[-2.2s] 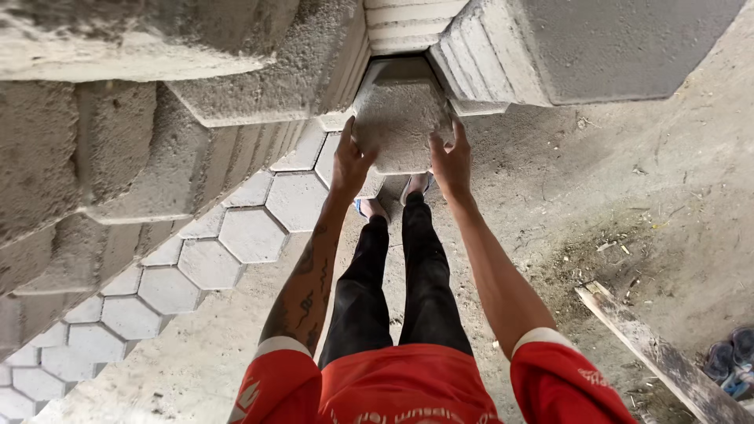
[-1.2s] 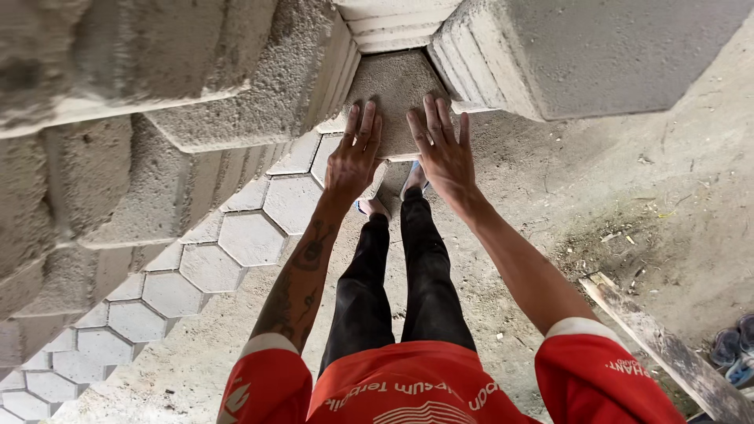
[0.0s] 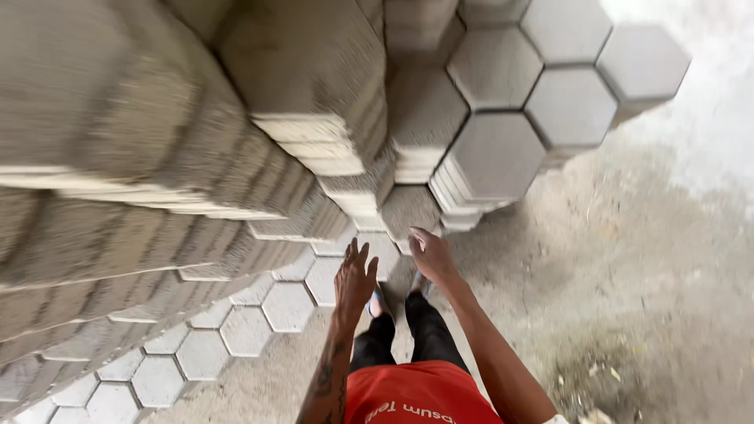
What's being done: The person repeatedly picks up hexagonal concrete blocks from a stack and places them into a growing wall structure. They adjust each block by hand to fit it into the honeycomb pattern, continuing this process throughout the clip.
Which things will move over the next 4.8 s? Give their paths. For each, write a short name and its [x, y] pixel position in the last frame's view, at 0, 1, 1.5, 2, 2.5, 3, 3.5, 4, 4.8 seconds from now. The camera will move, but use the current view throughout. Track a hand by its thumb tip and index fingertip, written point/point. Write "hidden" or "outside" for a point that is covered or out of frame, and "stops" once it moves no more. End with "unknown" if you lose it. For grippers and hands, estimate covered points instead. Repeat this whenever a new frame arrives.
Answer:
hexagonal concrete block: [302, 57] [333, 88] [325, 92] [353, 117] [421, 231] [418, 238] [414, 218] [410, 210] [411, 210]
left hand: [378, 259]/[369, 244] [314, 145]/[267, 145] [325, 140]/[258, 136] [344, 191]/[278, 162] [386, 262]/[366, 236] [394, 251]/[383, 228] [409, 246]/[390, 215] [402, 235]/[402, 219] [401, 234]/[406, 219]
right hand: [410, 238]/[409, 226] [444, 111]/[418, 128] [367, 58]/[381, 32] [404, 101]/[415, 51] [465, 229]/[476, 201] [440, 237]/[452, 225] [430, 231]/[448, 210] [416, 241]/[420, 217] [421, 245]/[421, 217]

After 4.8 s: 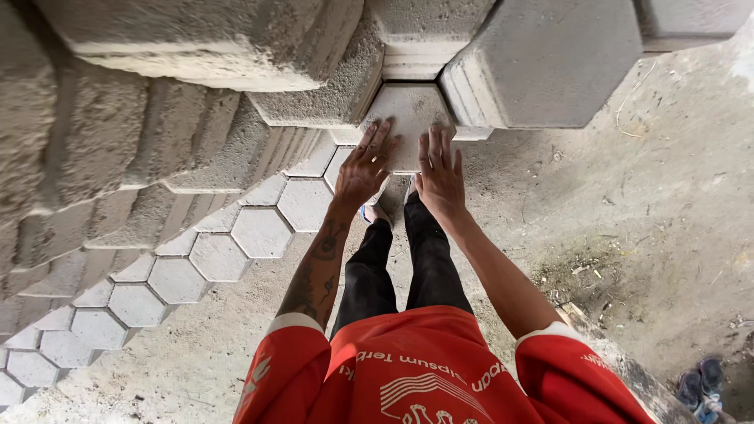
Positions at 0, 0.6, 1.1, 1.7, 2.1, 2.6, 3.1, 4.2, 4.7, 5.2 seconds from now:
hexagonal concrete block: [406, 126] [404, 145] [404, 145] [404, 145] [404, 145] [404, 145] hidden hidden hidden hidden
hexagonal concrete block: hidden outside outside outside [289, 88] [425, 219] [417, 146] [416, 120] [423, 132] [410, 154]
left hand: [391, 163]/[399, 142] [318, 164]/[318, 146] [148, 184]/[107, 114] [182, 125]/[138, 81] [225, 191]/[169, 144] [368, 231]/[361, 203] [372, 163]/[362, 133] [399, 173]/[402, 146] [396, 182]/[405, 145] [380, 156]/[376, 134]
right hand: [419, 174]/[421, 139] [421, 4]/outside [320, 128]/[315, 96] outside [445, 100]/outside [477, 230]/[485, 203] [455, 158]/[473, 132] [429, 171]/[432, 135] [446, 179]/[439, 156] [447, 71]/[436, 50]

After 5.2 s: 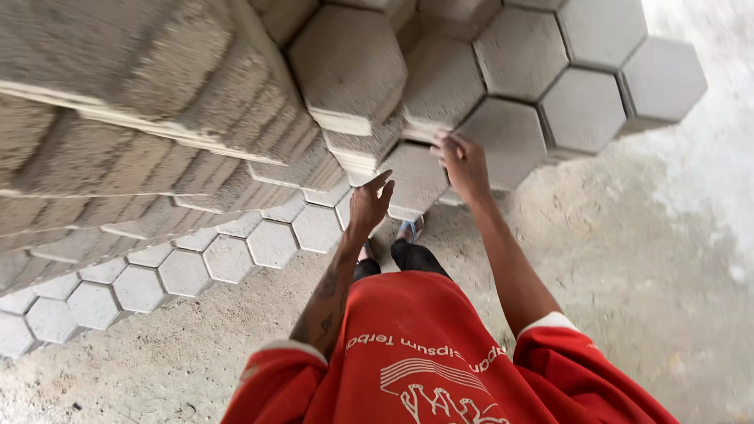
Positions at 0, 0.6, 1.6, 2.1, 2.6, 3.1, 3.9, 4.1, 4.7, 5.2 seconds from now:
hexagonal concrete block: [348, 61] [367, 95] [406, 193] [421, 209] [422, 193] [420, 170] [419, 173] [420, 171] [412, 172] [412, 172]
hexagonal concrete block: hidden hidden hidden [357, 99] [357, 99] [357, 99] [357, 99] [357, 99] [357, 99] [370, 114]
left hand: [393, 185]/[392, 171] [343, 140]/[324, 127] [364, 209]/[354, 188] [390, 202]/[386, 187] [404, 231]/[400, 197] [402, 207]/[400, 196] [403, 206]/[409, 180] [402, 206]/[390, 175] [337, 148]/[328, 165] [343, 147]/[327, 138]
right hand: [439, 137]/[435, 129] [410, 130]/[427, 153] [451, 201]/[456, 181] [456, 218]/[460, 208] [420, 230]/[436, 203] [429, 209]/[432, 183] [429, 217]/[434, 189] [421, 188]/[426, 165] [400, 98]/[402, 112] [397, 90]/[413, 67]

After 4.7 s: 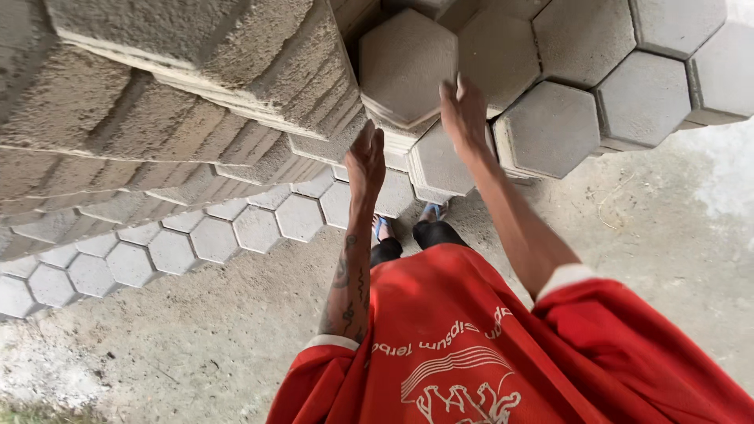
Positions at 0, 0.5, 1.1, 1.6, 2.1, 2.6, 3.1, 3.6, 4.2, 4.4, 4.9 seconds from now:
hexagonal concrete block: [408, 64] [413, 94] [449, 169] [466, 180] [467, 186] [471, 149] [471, 154] [459, 167] stops
hexagonal concrete block: hidden hidden hidden hidden hidden hidden hidden hidden [126, 21] [126, 21] [83, 33]
left hand: [378, 131]/[368, 148] [380, 129]/[365, 119] [421, 176]/[401, 158] [435, 176]/[424, 159] [438, 222]/[443, 195] [443, 188]/[448, 157] [445, 193]/[448, 162] [441, 197]/[446, 171] [279, 222]/[257, 177] [218, 172]/[134, 125] [188, 193]/[127, 114]
right hand: [448, 81]/[448, 96] [444, 73]/[462, 48] [473, 171]/[490, 160] [492, 198]/[513, 184] [462, 227]/[481, 206] [466, 195]/[483, 166] [467, 200]/[499, 179] [486, 208]/[498, 189] [413, 207]/[433, 173] [335, 127]/[371, 73] [251, 74]/[265, 85]

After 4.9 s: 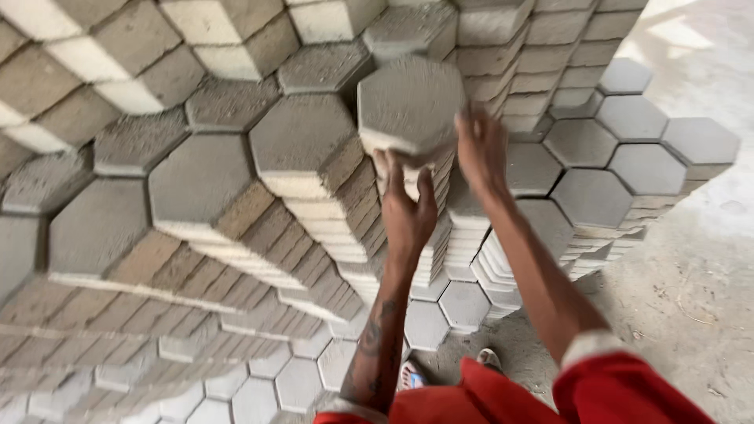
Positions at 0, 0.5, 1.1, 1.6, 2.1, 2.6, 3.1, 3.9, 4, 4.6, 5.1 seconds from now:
hexagonal concrete block: [410, 104] [418, 112] [430, 113] [444, 129] [482, 246] [470, 319] [462, 292] [459, 284] stops
hexagonal concrete block: hidden hidden hidden hidden hidden hidden hidden hidden hidden [408, 124] [419, 137]
left hand: [429, 174]/[393, 151] [396, 159]/[381, 152] [422, 146]/[417, 165] [414, 175]/[386, 163] [439, 262]/[428, 241] [453, 333]/[440, 318] [442, 305]/[434, 291] [444, 302]/[442, 303] [442, 310]/[439, 313] [410, 243]/[408, 235] [399, 196]/[388, 184]
right hand: [461, 115]/[456, 129] [486, 79]/[481, 73] [440, 72]/[441, 57] [475, 91]/[495, 100] [522, 257]/[531, 244] [492, 328]/[498, 327] [484, 297]/[486, 296] [475, 294]/[475, 295] [472, 296]/[478, 299] [478, 187]/[475, 185] [458, 149]/[462, 144]

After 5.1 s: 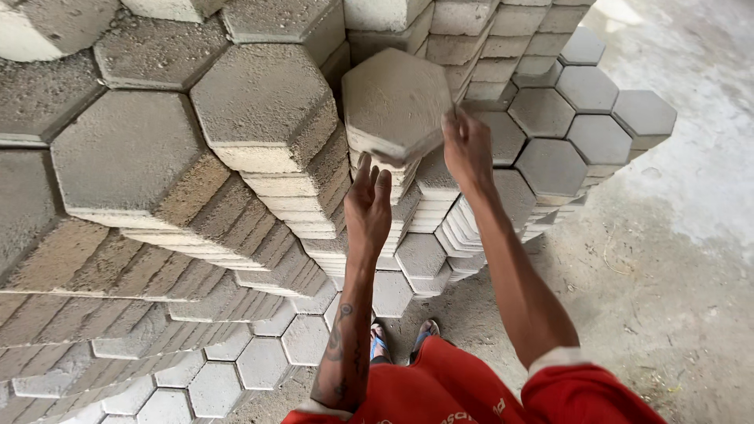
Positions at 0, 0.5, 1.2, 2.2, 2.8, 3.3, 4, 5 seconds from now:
hexagonal concrete block: [397, 100] [406, 117] [407, 122] [442, 287] [430, 255] [428, 244] stops
hexagonal concrete block: hidden hidden hidden hidden hidden hidden [328, 152] [402, 144]
left hand: [385, 170]/[368, 156] [400, 156]/[374, 159] [406, 156]/[368, 150] [421, 294]/[404, 281] [417, 260]/[404, 252] [414, 253]/[415, 254] [407, 265]/[403, 267] [387, 181]/[363, 174]
right hand: [445, 115]/[446, 110] [463, 70]/[464, 65] [444, 90]/[445, 75] [462, 290]/[475, 281] [444, 260]/[454, 254] [446, 255]/[442, 264] [440, 260]/[441, 263] [440, 166]/[437, 171]

